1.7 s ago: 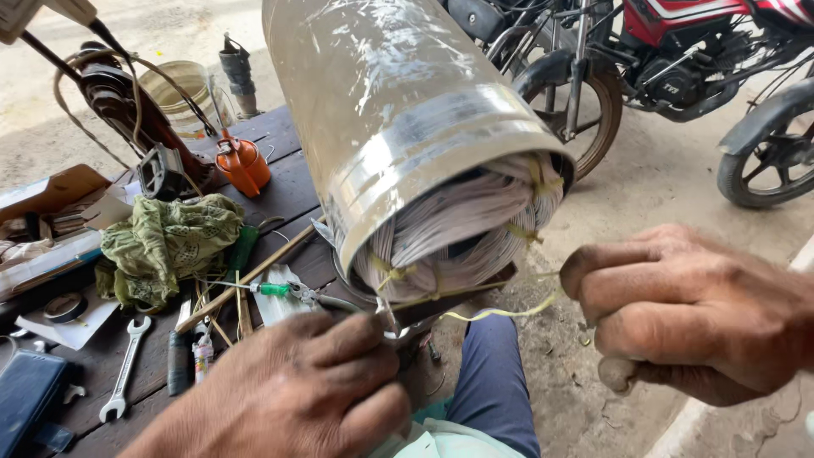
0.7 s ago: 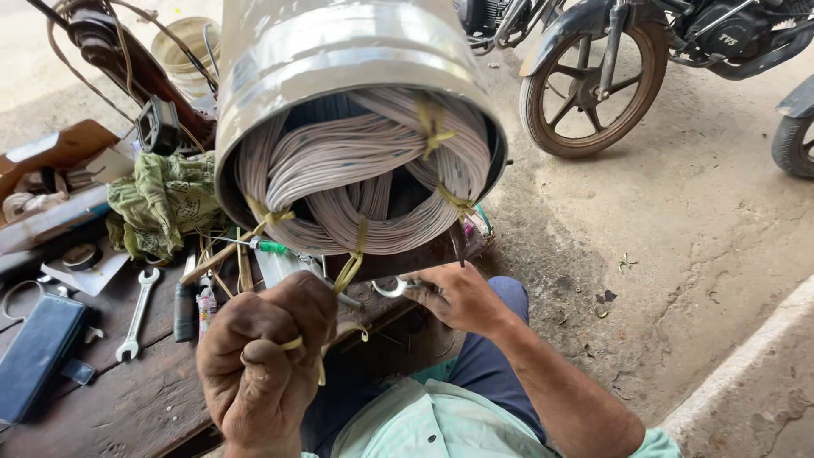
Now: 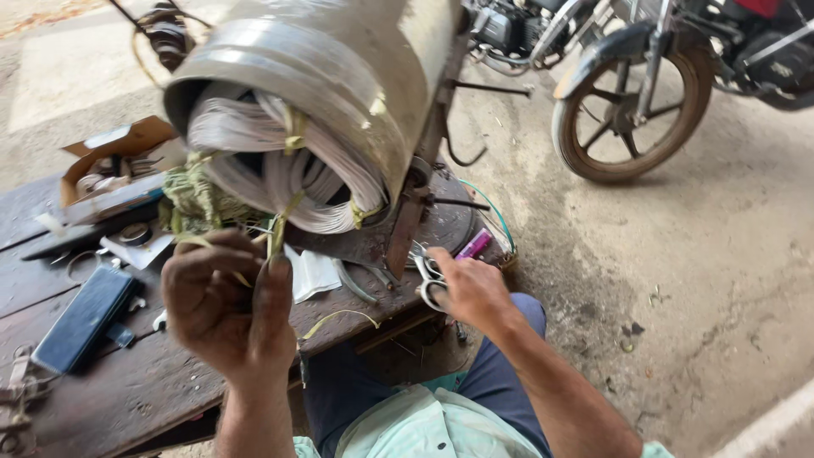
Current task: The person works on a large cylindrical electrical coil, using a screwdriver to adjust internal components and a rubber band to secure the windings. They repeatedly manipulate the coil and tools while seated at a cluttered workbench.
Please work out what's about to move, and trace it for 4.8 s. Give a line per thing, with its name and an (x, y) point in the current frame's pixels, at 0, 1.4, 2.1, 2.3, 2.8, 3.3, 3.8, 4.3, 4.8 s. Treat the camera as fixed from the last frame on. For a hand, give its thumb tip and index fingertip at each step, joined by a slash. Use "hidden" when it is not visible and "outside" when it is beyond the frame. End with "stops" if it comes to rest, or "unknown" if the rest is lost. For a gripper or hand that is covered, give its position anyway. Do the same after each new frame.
large metal cylinder with white wire windings: (318, 102) (318, 102) (318, 102) (318, 102) (301, 62) (334, 69) (387, 69) (394, 99) (394, 99)
yellow tying strip: (235, 261) (233, 235) (151, 275) (192, 294) (246, 297) (306, 301) (373, 305) (258, 344) (257, 310)
large metal scissors: (427, 270) (438, 280) (422, 346) (422, 322) (430, 245) (347, 194) (346, 224) stops
brown metal swivel stand: (410, 210) (410, 210) (410, 210) (410, 210) (295, 239) (348, 239) (404, 241) stops
left hand: (274, 262)/(245, 262) (246, 230)/(234, 210) (146, 225)/(137, 218) (191, 266)/(192, 253) (271, 218)/(268, 189) (336, 252)/(316, 226) (384, 289)/(358, 241) (237, 300)/(243, 285) (209, 283)/(225, 278)
right hand: (433, 290)/(433, 251) (464, 332)/(469, 310) (465, 363)/(461, 355) (468, 351)/(461, 339) (432, 261)/(436, 252) (380, 266)/(384, 257) (362, 286)/(366, 276) (392, 320)/(394, 302) (362, 316)/(359, 288)

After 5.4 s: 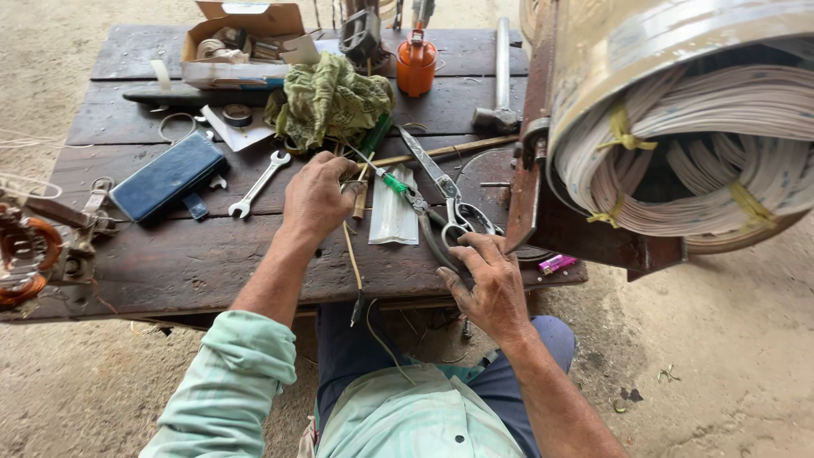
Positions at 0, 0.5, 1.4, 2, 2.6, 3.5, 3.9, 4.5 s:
large metal cylinder with white wire windings: (687, 102) (687, 102) (687, 102) (687, 102) (687, 102) (663, 44) (661, 53) (683, 48)
large green-handled screwdriver: (373, 140) (373, 140) (393, 128) (437, 180) (583, 390) outside outside outside
brown metal swivel stand: (566, 223) (566, 223) (566, 223) (566, 223) (566, 223) (560, 237) (559, 240) (591, 221)
left hand: (360, 186)/(355, 168) (349, 152)/(345, 147) (390, 149)/(381, 137) (428, 192)/(434, 169) outside outside outside outside
right hand: (442, 275)/(454, 251) (459, 270)/(471, 249) (467, 275)/(480, 255) (475, 295)/(493, 257) (566, 415)/(578, 369) outside/(788, 457) outside outside

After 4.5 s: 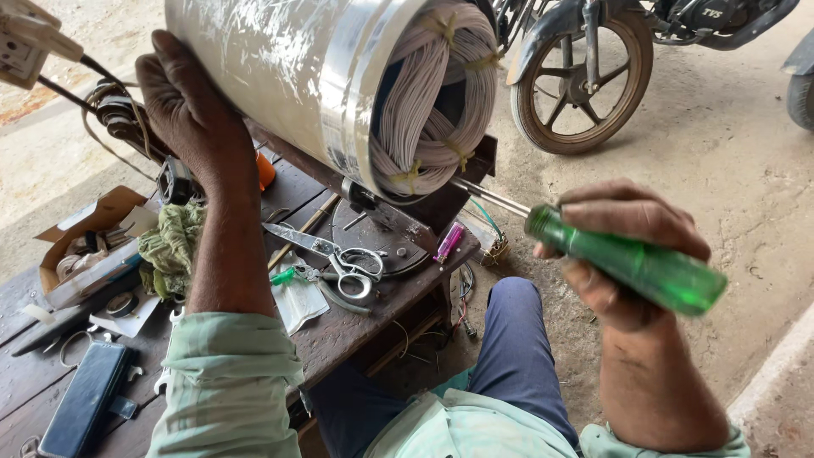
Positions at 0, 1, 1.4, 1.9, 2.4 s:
large metal cylinder with white wire windings: (337, 76) (329, 80) (327, 78) (326, 77) (352, 87)
large green-handled screwdriver: (585, 244) (602, 172) (565, 227) (555, 235) (588, 205)
left hand: (158, 48)/(195, 66) (162, 66)/(183, 52) (161, 70)/(182, 56) (161, 68)/(180, 51) (158, 57)/(157, 36)
right hand: (576, 271)/(585, 230) (603, 191)/(600, 154) (569, 248)/(575, 210) (565, 256)/(566, 218) (612, 221)/(603, 191)

